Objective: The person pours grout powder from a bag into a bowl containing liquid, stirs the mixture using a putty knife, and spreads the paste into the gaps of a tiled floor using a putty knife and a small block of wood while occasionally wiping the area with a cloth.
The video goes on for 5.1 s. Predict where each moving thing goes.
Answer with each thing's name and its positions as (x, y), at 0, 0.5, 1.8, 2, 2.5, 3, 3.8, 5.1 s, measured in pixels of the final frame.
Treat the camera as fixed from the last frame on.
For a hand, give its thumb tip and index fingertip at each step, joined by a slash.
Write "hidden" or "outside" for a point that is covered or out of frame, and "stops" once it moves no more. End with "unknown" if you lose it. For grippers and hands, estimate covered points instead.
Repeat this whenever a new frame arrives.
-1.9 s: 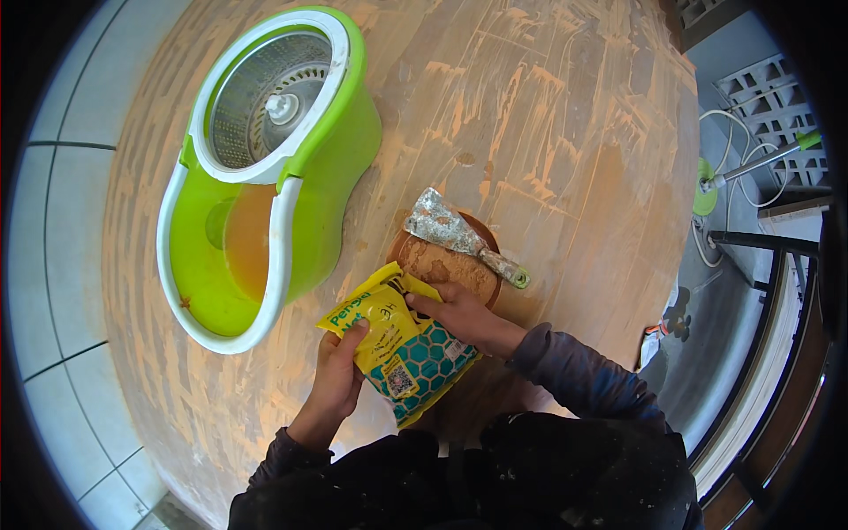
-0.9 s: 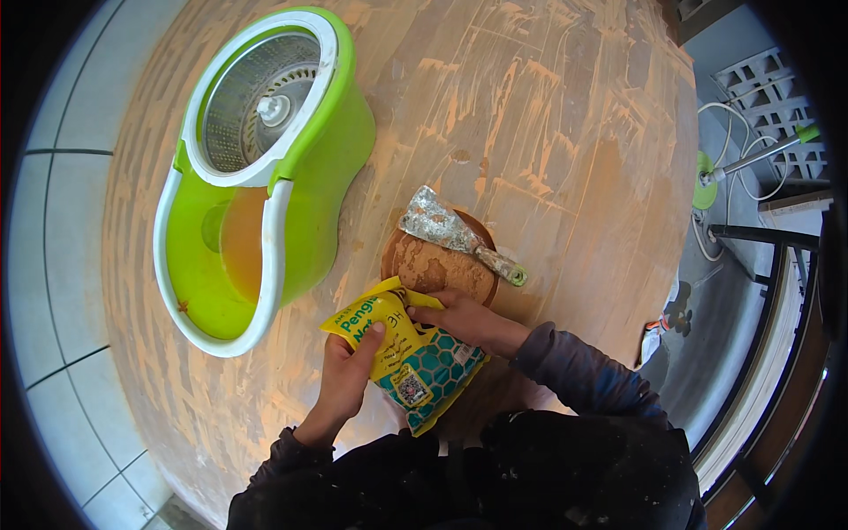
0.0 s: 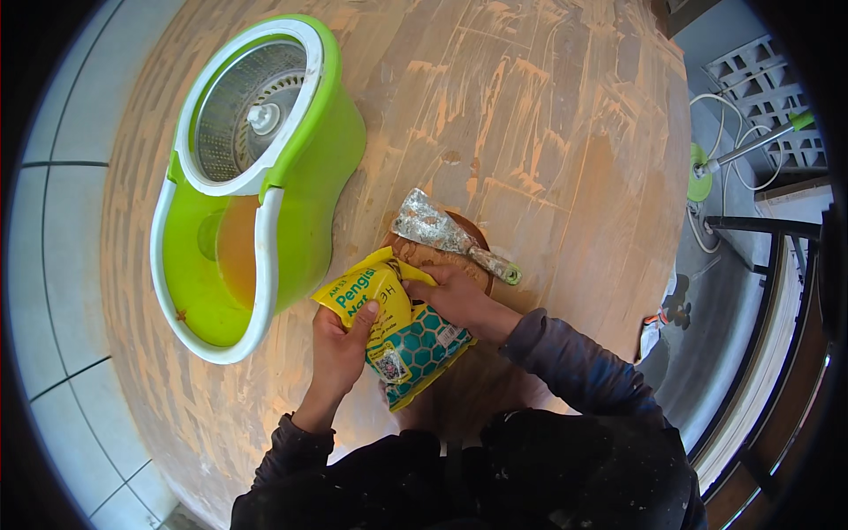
yellow and teal grout bag: (398, 327) (401, 320) (415, 349) (405, 341) (410, 360) (420, 354) (402, 313) (411, 353)
left hand: (375, 303)/(374, 292) (370, 290)/(370, 282) (391, 328)/(393, 315) (376, 321)/(380, 309) (379, 338)/(385, 332) (390, 332)/(396, 324) (365, 298)/(368, 287) (378, 331)/(384, 323)
right hand: (405, 285)/(402, 293) (409, 281)/(403, 285) (419, 320)/(419, 322) (401, 310)/(407, 319) (405, 330)/(407, 337) (429, 311)/(421, 336) (396, 281)/(397, 298) (402, 318)/(400, 335)

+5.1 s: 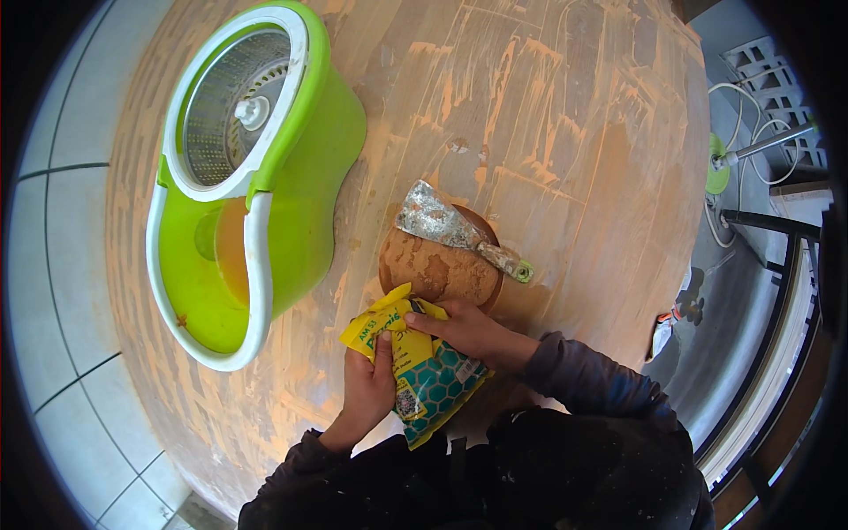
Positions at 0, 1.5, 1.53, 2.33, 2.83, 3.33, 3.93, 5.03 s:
yellow and teal grout bag: (415, 362) (672, 340) (693, 328) (710, 230) (709, 245) stops
wide metal putty knife with green handle: (456, 229) (456, 229) (456, 229) (456, 229) (461, 226) (524, 219) (557, 232) (572, 236)
left hand: (382, 332)/(388, 323) (421, 324)/(426, 307) (431, 320)/(436, 304) (202, 304)/(204, 292) (243, 211)/(253, 213) (214, 203)/(215, 218) (455, 258)/(475, 266) (229, 202)/(231, 208)
right hand: (407, 318)/(406, 334) (670, 360)/(668, 347) (696, 356)/(692, 342) (698, 259)/(705, 249) (497, 275)/(496, 245) (541, 270)/(542, 247) (566, 284)/(567, 264) (560, 282)/(567, 287)

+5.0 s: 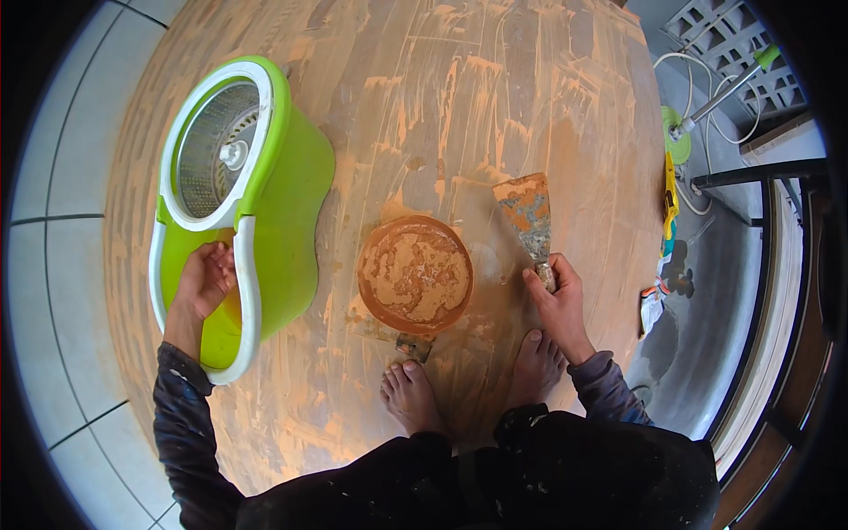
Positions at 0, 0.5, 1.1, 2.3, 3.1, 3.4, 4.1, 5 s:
wide metal putty knife with green handle: (533, 228) (532, 231) (552, 244) (553, 240) (685, 296) (666, 301) (666, 292) (489, 302)
left hand: (216, 240)/(218, 245) (203, 233)/(205, 262) (393, 293)/(408, 288) (188, 239)/(184, 258) (374, 282)/(375, 276) (366, 294)/(360, 301) (386, 300)/(393, 297) (364, 295)/(357, 290)
right hand: (528, 272)/(536, 276) (531, 276)/(539, 280) (547, 290)/(552, 291) (556, 285)/(558, 281) (660, 320)/(661, 318) (657, 316)/(655, 321) (651, 311)/(661, 313) (535, 319)/(506, 296)

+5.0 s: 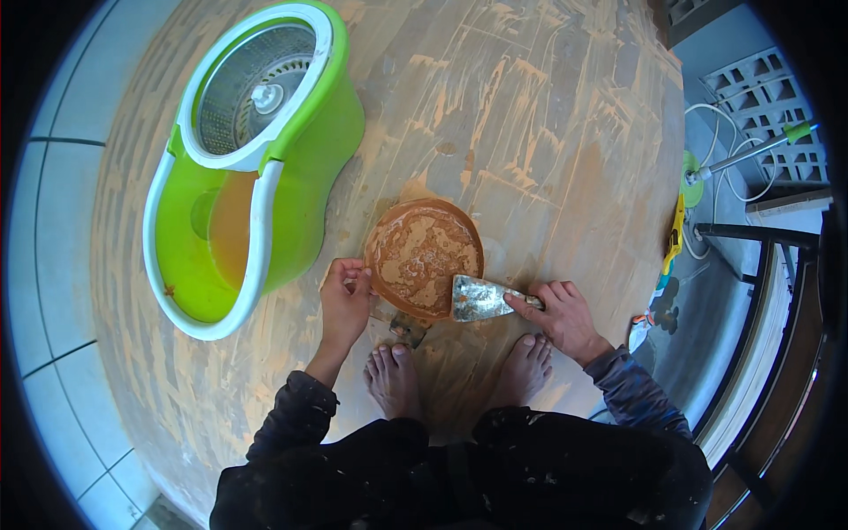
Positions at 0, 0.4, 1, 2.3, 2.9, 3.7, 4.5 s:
yellow and teal grout bag: (673, 241) (673, 241) (673, 241) (401, 364) (402, 352) (369, 324) (419, 298)
wide metal putty knife with green handle: (492, 299) (508, 346) hidden hidden hidden hidden hidden
left hand: (367, 270)/(361, 264) (363, 271)/(358, 267) (344, 284)/(343, 274) (390, 383)/(395, 354) (382, 345)/(389, 333) (339, 311)/(353, 313) (399, 287)/(406, 283)
right hand: (531, 324)/(509, 296) (560, 344)/(532, 331) (643, 343)/(657, 335) (437, 338)/(421, 343) (426, 341)/(420, 341) (394, 305)/(388, 314) (449, 280)/(437, 287)

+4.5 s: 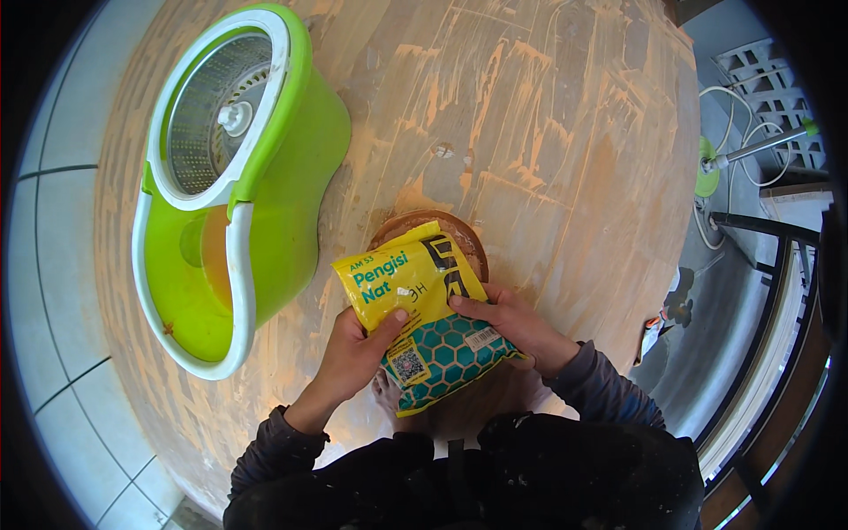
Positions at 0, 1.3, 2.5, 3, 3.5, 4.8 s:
yellow and teal grout bag: (424, 314) (374, 355) (380, 358) (397, 318) (425, 317) (434, 305)
left hand: (401, 312)/(409, 303) (349, 364)/(357, 356) (359, 367)/(366, 359) (372, 321)/(376, 315) (401, 307)/(409, 296) (390, 299)/(389, 277)
right hand: (454, 301)/(443, 305) (397, 339)/(391, 341) (405, 339)/(400, 342) (425, 304)/(418, 307) (458, 304)/(447, 304) (436, 315)/(425, 301)

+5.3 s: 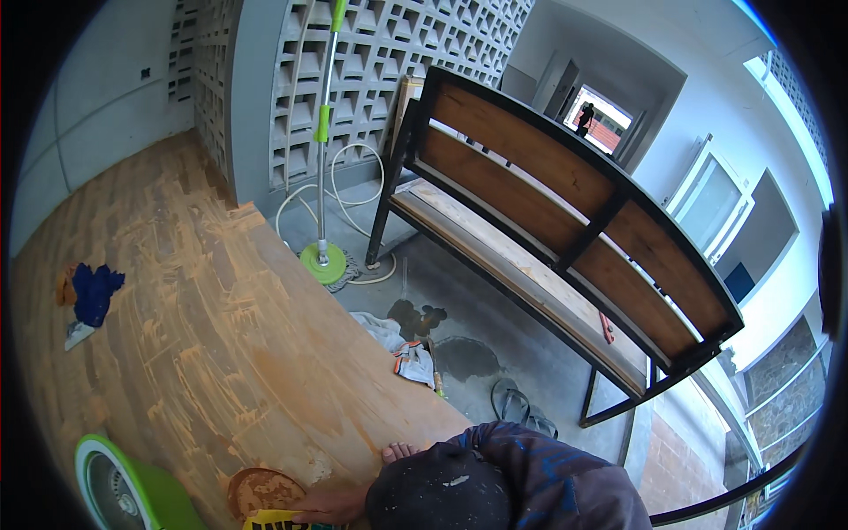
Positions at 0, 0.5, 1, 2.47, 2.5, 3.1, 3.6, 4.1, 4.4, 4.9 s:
yellow and teal grout bag: (289, 521) (302, 512) (372, 285) (364, 319) stops
round terracotta-colored bowl: (268, 498) (268, 498) (268, 498) (268, 498) (268, 498) (279, 504) stops
small grout-stained scraper block: hidden hidden outside outside outside (325, 472) (290, 482) (287, 504) stops
left hand: (270, 518)/(264, 511) outside outside outside outside outside outside outside outside/(292, 529) outside/(286, 527)
right hand: (297, 519)/(288, 518) (342, 490)/(316, 485) (393, 295)/(390, 284) outside outside (329, 474)/(321, 467) (300, 482)/(285, 476) (301, 499)/(284, 496) stops

